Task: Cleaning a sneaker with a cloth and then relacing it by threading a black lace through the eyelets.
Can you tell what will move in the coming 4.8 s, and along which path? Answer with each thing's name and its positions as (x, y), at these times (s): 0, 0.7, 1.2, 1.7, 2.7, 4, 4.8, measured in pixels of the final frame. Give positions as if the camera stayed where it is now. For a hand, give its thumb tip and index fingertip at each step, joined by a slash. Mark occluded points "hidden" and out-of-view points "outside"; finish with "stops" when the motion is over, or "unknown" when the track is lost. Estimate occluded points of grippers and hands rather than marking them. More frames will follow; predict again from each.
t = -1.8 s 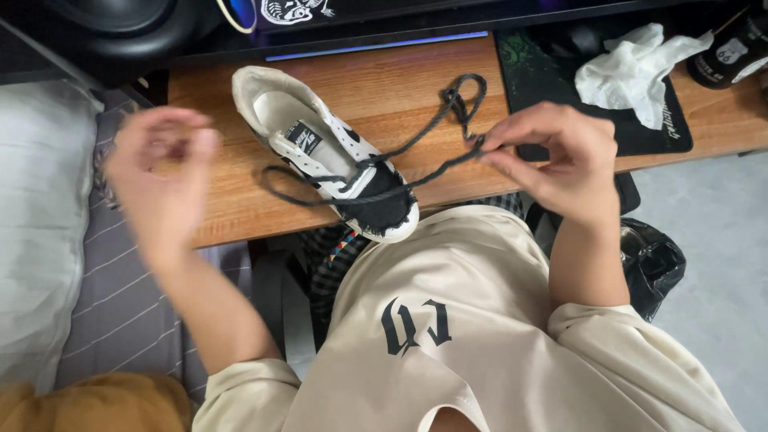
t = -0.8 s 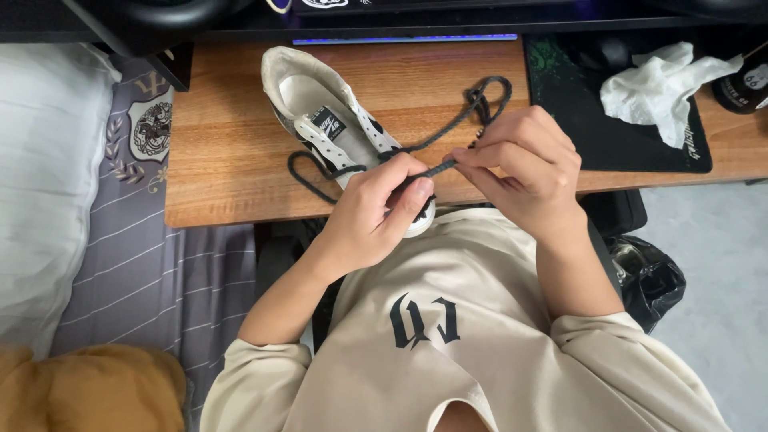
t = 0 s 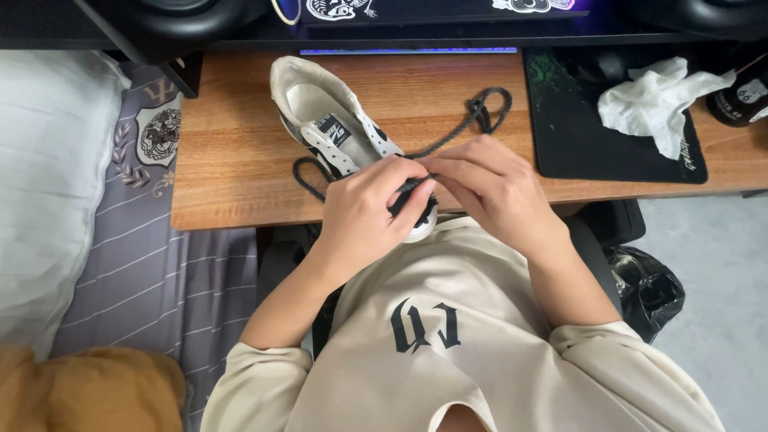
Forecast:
black and white sneaker: (343, 140) (343, 140) (343, 140) (343, 140) (343, 140) (367, 164) (370, 166)
black shoelace: (414, 162) (386, 163) (380, 164) (398, 163) (416, 168) (395, 166) (398, 165)
left hand: (431, 184)/(424, 179) (313, 183)/(315, 185) (356, 183)/(362, 182) (407, 220)/(418, 214) (405, 151)/(424, 145) (371, 151)/(366, 147) (375, 154)/(367, 150)
right hand: (439, 166)/(430, 168) (497, 157)/(507, 139) (366, 216)/(366, 174) (424, 144)/(425, 138) (411, 165)/(412, 122) (381, 137)/(387, 123) (381, 141)/(385, 137)

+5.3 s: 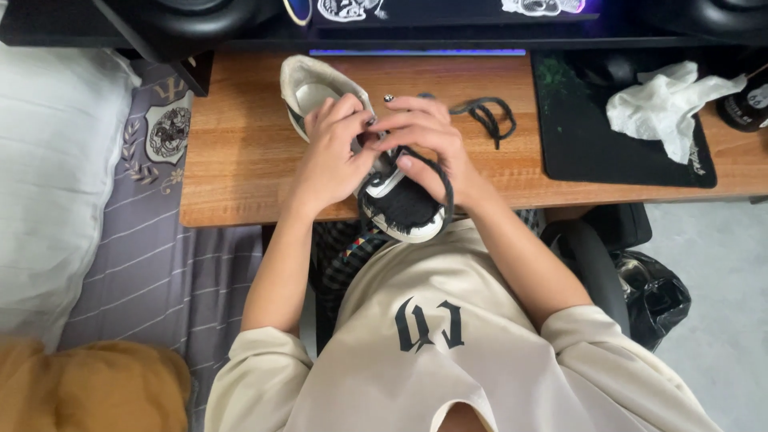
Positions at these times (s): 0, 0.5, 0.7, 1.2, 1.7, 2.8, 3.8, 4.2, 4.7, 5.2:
black and white sneaker: (372, 162) (372, 155) (368, 156) (354, 155) (358, 156) (359, 156) (361, 157) (357, 154) (357, 153) (365, 156)
black shoelace: (408, 156) (414, 136) (425, 148) (412, 138) (403, 167) (409, 178) (384, 165) (378, 153) (381, 156) (385, 163)
left hand: (376, 141)/(366, 139) (353, 117)/(348, 132) (326, 107)/(328, 123) (234, 78)/(237, 92) (350, 177)/(346, 161) (345, 144)/(348, 126) (358, 131)/(347, 135) (271, 92)/(265, 102) (277, 79)/(272, 71) (360, 124)/(356, 128)
right hand: (397, 158)/(371, 143) (396, 134)/(363, 112) (385, 139)/(360, 118) (382, 138)/(364, 119) (362, 200)/(355, 137) (518, 110)/(483, 129) (384, 137)/(371, 133) (392, 137)/(377, 137) (408, 132)/(367, 135) (401, 140)/(366, 136)

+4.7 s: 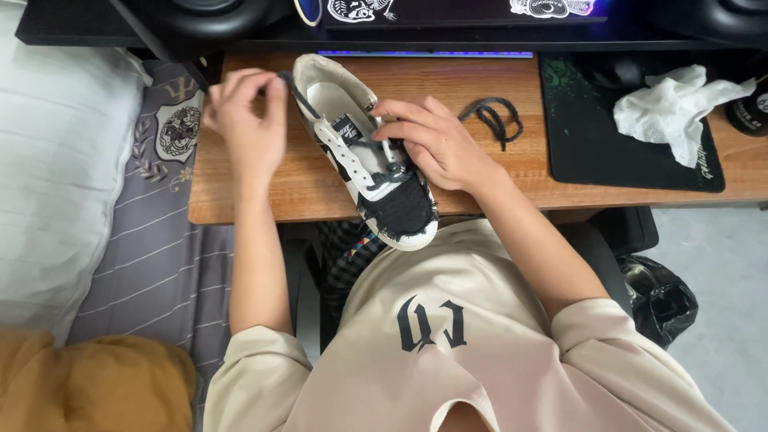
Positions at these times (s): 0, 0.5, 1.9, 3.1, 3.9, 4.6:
black and white sneaker: (366, 155) (373, 158) (372, 158) (370, 160) (330, 153) (348, 151)
black shoelace: (389, 158) (392, 165) (388, 168) (384, 156) (341, 158) (365, 165)
left hand: (288, 82)/(283, 74) (368, 127)/(364, 131) (371, 146)/(366, 140) (369, 136)/(354, 149) (255, 87)/(279, 90) (265, 89)/(279, 97)
right hand: (416, 135)/(376, 137) (408, 143)/(374, 139) (403, 155)/(397, 148) (403, 145)/(371, 134) (357, 164)/(340, 147) (379, 154)/(374, 150)

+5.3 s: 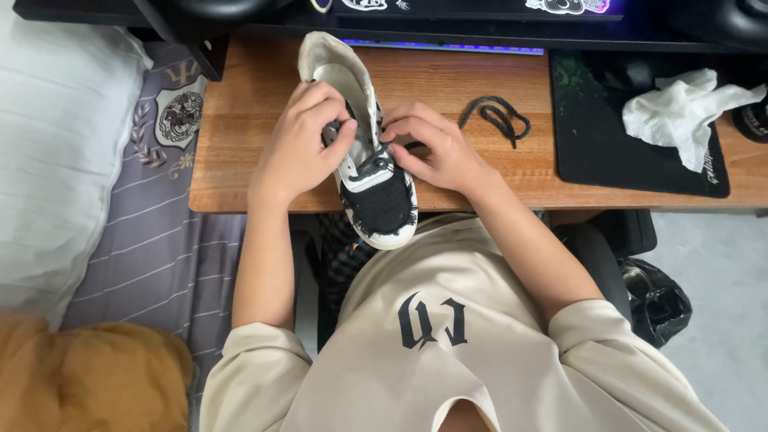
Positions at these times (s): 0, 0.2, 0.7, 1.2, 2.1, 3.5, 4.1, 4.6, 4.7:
black and white sneaker: (362, 145) (363, 147) (353, 148) (352, 148) (395, 145) (409, 144) (402, 139) stops
black shoelace: (377, 158) (376, 157) (364, 161) (362, 161) (426, 142) (448, 128) (453, 142) (443, 141) (441, 140)
left hand: (353, 123)/(341, 132) (350, 114)/(342, 128) (342, 102)/(336, 111) (340, 107)/(332, 123) (385, 110)/(377, 120) (352, 83)/(362, 83) (440, 193)/(429, 180) (339, 141)/(339, 149) (343, 145)/(345, 153)
right hand: (388, 145)/(385, 140) (387, 146)/(383, 139) (380, 149)/(377, 146) (378, 151)/(375, 146) (492, 109)/(493, 93) (640, 86)/(639, 80) (480, 210)/(488, 182) (595, 85)/(581, 95) (585, 99)/(578, 95)

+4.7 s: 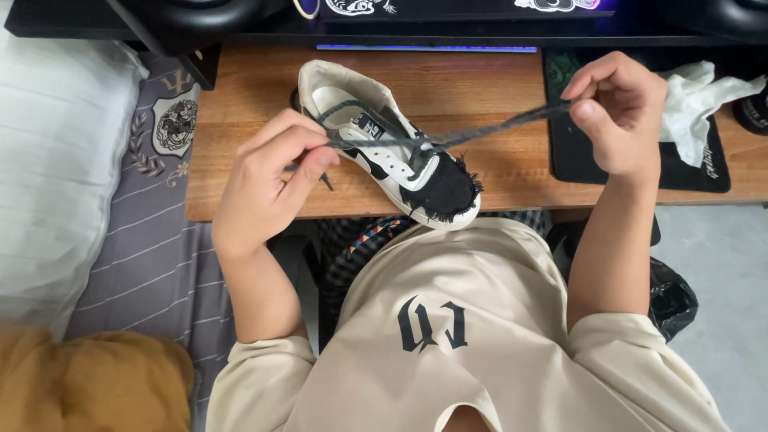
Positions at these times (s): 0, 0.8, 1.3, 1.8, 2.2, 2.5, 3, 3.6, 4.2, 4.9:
black and white sneaker: (389, 146) (379, 138) (385, 143) (386, 148) (385, 148) (385, 148) (390, 147) (393, 147) (396, 147) (375, 158)
black shoelace: (432, 143) (393, 181) (393, 187) (382, 202) (383, 203) (385, 206) (395, 201) (399, 196) (415, 152) (394, 160)
left hand: (332, 151)/(335, 158) (395, 187)/(367, 192) (389, 180)/(384, 179) (374, 184)/(364, 185) (381, 179)/(367, 181) (389, 175)/(375, 180) (397, 171)/(383, 178) (413, 160)/(409, 152) (384, 148)/(397, 153) (331, 138)/(358, 154)
right hand: (578, 97)/(572, 93) (394, 195)/(398, 170) (397, 183)/(398, 175) (407, 175)/(412, 165) (406, 169)/(402, 161) (407, 169)/(404, 163) (417, 156)/(404, 156) (405, 158)/(407, 150) (503, 65)/(494, 64) (526, 76)/(516, 72)

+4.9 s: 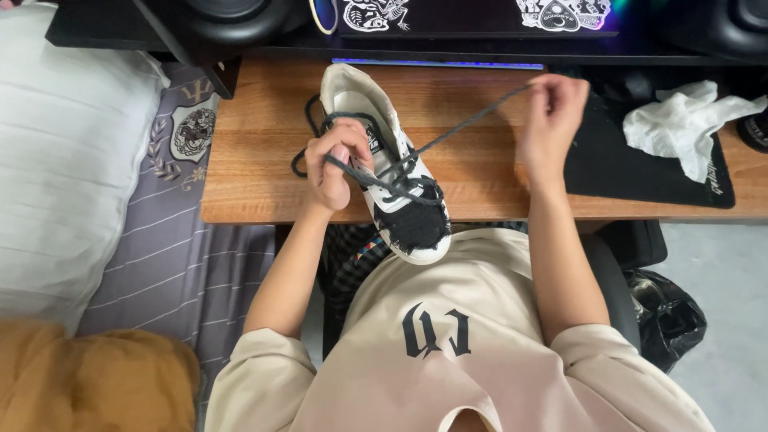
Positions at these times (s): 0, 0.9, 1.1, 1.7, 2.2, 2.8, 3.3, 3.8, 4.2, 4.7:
black shoelace: (402, 168) (380, 189) (380, 191) (380, 205) (393, 168) (399, 174) (376, 191) (395, 174) stops
left hand: (344, 146)/(368, 162) (338, 155)/(371, 162) (331, 157)/(370, 163) (327, 209)/(368, 156) (334, 171)/(364, 161) (373, 154)/(372, 163) (370, 166)/(361, 167) (370, 188)/(365, 182) (371, 190)/(365, 182) (377, 191)/(369, 183)
right hand: (531, 91)/(521, 87) (383, 181)/(385, 170) (386, 182)/(392, 174) (387, 162)/(384, 157) (457, 103)/(458, 106) (435, 141)/(435, 119) (388, 164)/(390, 162) (427, 130)/(421, 137) (459, 117)/(450, 123) (475, 113)/(466, 116)

